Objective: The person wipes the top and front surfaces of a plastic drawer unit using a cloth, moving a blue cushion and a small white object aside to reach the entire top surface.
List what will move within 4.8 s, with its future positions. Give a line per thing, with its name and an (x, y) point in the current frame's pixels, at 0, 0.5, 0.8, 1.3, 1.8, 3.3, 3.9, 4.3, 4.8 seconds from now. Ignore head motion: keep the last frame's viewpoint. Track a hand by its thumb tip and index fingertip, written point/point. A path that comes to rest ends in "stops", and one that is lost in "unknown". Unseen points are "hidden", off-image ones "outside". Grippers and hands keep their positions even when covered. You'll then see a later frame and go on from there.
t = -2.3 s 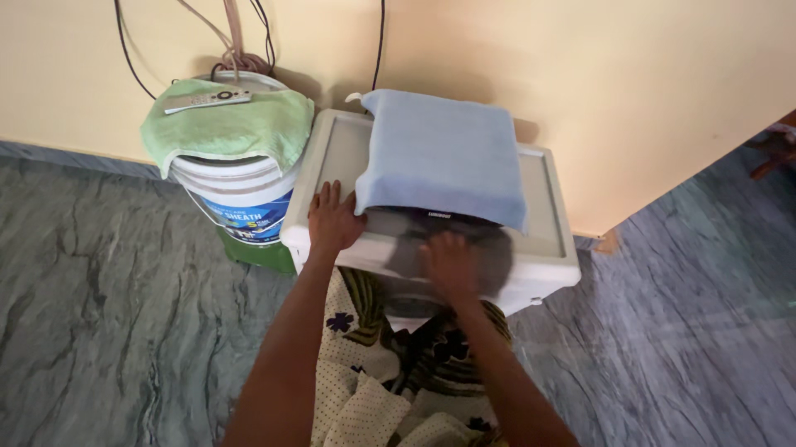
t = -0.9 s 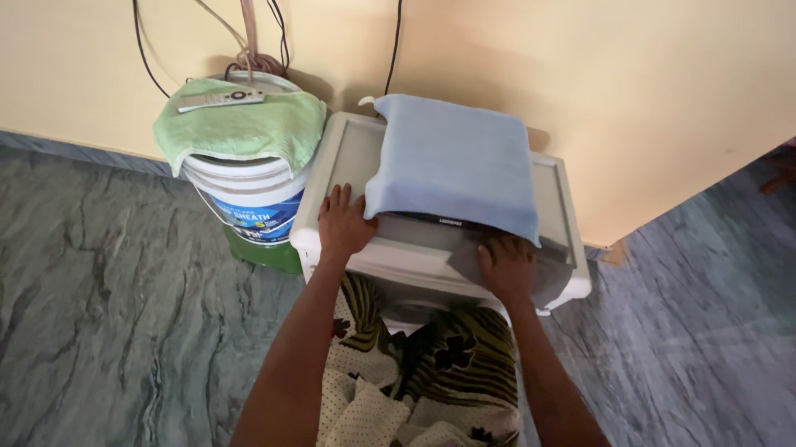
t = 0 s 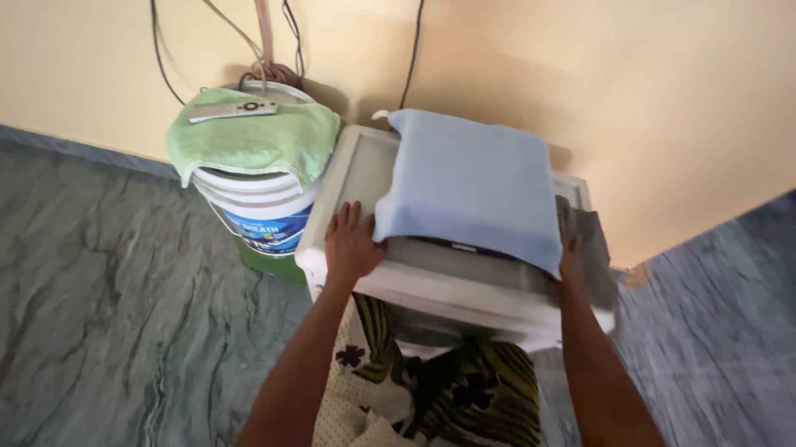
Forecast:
dark grey wiping cloth: (585, 255) (587, 237) (593, 266) (488, 288) (507, 295) (420, 278) (496, 290) (447, 277) (365, 239)
left hand: (384, 242)/(373, 213) (388, 241)/(377, 212) (388, 236)/(379, 210) (381, 237)/(374, 212) (383, 240)/(376, 214) (380, 240)/(372, 218) (377, 235)/(369, 213) (434, 293)/(431, 273) (378, 244)/(371, 215)
right hand: (531, 245)/(547, 215) (528, 231)/(544, 200) (533, 257)/(548, 225) (437, 309)/(456, 277) (506, 291)/(514, 283) (391, 271)/(400, 264) (484, 286)/(491, 288) (463, 285)/(465, 282) (538, 269)/(558, 263)

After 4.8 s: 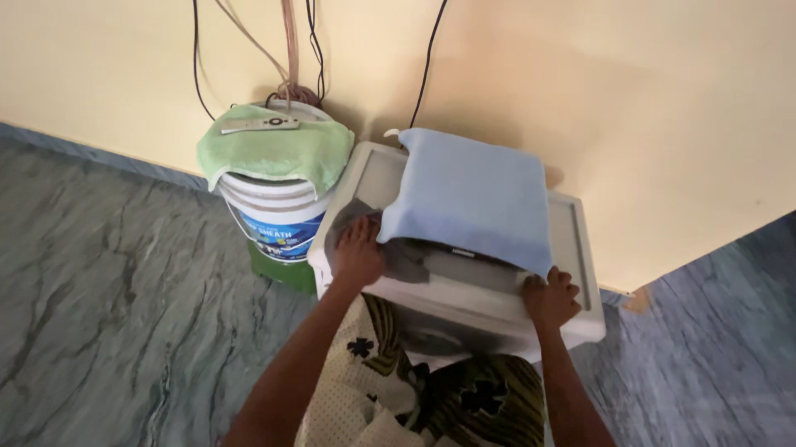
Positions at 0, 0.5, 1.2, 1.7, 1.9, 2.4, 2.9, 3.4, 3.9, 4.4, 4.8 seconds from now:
dark grey wiping cloth: (369, 245) (376, 177) (355, 224) (397, 284) (398, 279) (462, 290) (460, 287) (429, 269) (522, 299) (427, 273) (510, 297)
left hand: (381, 250)/(375, 223) (397, 197)/(401, 178) (375, 254)/(378, 232) (402, 263)/(392, 258) (396, 255)/(389, 247) (474, 312)/(466, 280) (388, 258)/(397, 251) (390, 245)/(375, 221) (392, 236)/(379, 215) (386, 239)/(378, 217) (387, 243)/(378, 228)
right hand: (534, 277)/(554, 272) (531, 282)/(551, 273) (532, 284)/(550, 281) (537, 285)/(551, 280) (539, 285)/(550, 279) (546, 278)/(556, 274) (461, 293)/(466, 283) (409, 279)/(412, 268) (501, 297)/(510, 293) (392, 273)/(401, 266) (483, 294)/(495, 294)

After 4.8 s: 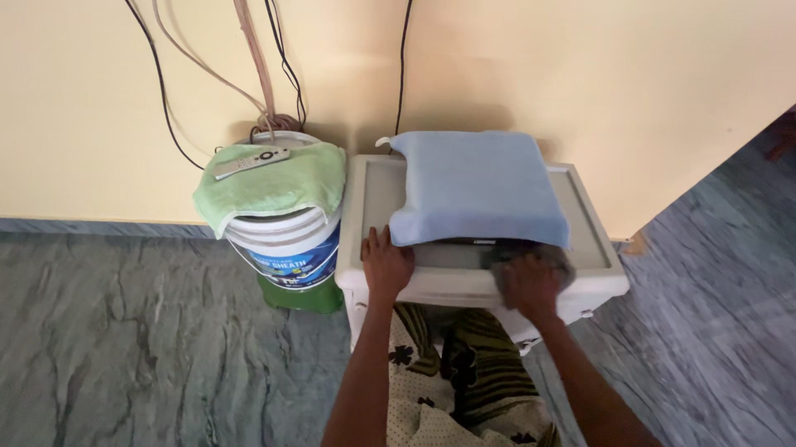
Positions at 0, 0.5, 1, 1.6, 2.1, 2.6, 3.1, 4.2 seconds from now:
dark grey wiping cloth: (532, 268) (468, 266) (466, 272) (484, 338) (513, 280) (483, 281) (466, 280) (377, 265)
left hand: (407, 248)/(394, 236) (411, 248)/(396, 231) (429, 263)/(425, 252) (484, 302)/(505, 293) (460, 281)/(461, 277) (447, 275)/(443, 257) (479, 279)/(455, 257) (405, 258)/(384, 243)
right hand: (507, 272)/(517, 269) (439, 276)/(446, 266) (508, 275)/(508, 263) (513, 319)/(500, 304) (561, 259)/(560, 250) (511, 249)/(510, 243) (577, 245)/(578, 240) (562, 247)/(574, 240)

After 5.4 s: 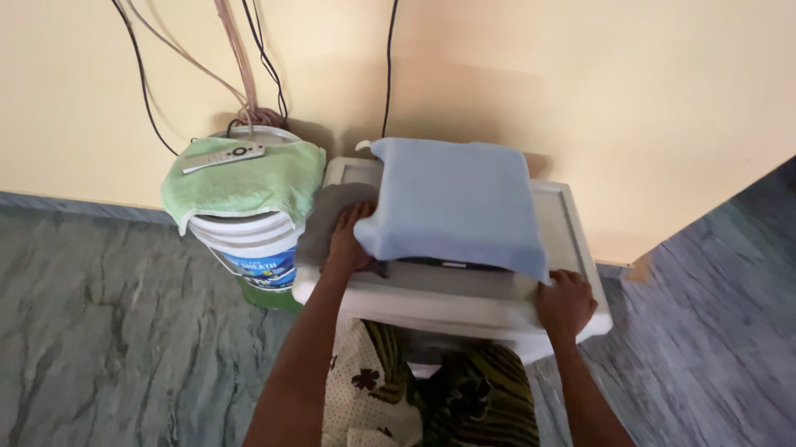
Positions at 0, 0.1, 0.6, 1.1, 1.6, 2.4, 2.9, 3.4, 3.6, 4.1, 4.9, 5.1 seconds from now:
dark grey wiping cloth: (338, 223) (340, 214) (335, 232) (364, 291) (401, 300) (453, 313) (520, 305) (438, 298) (452, 299) (570, 289) (568, 239) (566, 254)
left hand: (377, 244)/(376, 210) (368, 243)/(377, 206) (374, 261)/(364, 217) (405, 294)/(404, 286) (422, 302)/(410, 283) (369, 281)/(371, 276) (384, 258)/(369, 233) (391, 267)/(367, 232) (393, 267)/(367, 233) (389, 269)/(374, 235) (388, 269)/(369, 243) (383, 270)/(366, 242)
right hand: (541, 283)/(552, 275) (542, 284)/(552, 276) (544, 280)/(551, 274) (552, 286)/(556, 278) (551, 286)/(553, 278) (438, 308)/(440, 291) (498, 294)/(507, 288) (400, 291)/(411, 281) (428, 304)/(437, 292) (535, 278)/(535, 265) (517, 237)/(528, 206) (518, 261)/(522, 227)

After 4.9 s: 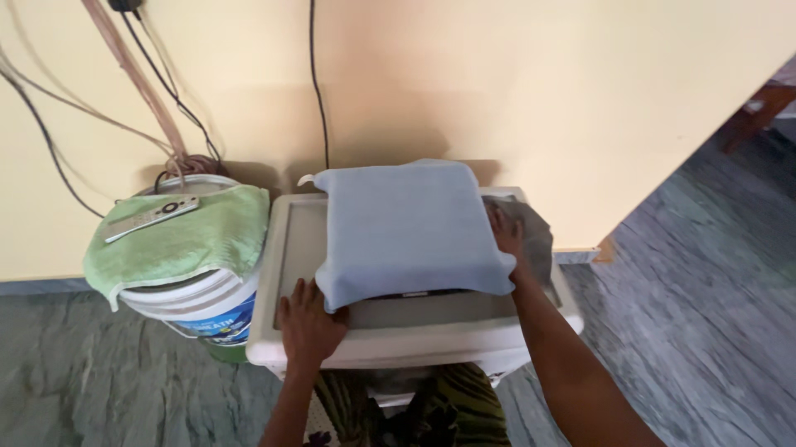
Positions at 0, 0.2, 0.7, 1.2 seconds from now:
dark grey wiping cloth: (522, 238) (523, 254) (522, 298) (449, 338)
right hand: (474, 244)/(478, 212) (479, 269)/(476, 234) (476, 302)/(481, 284) (394, 318)/(423, 302)

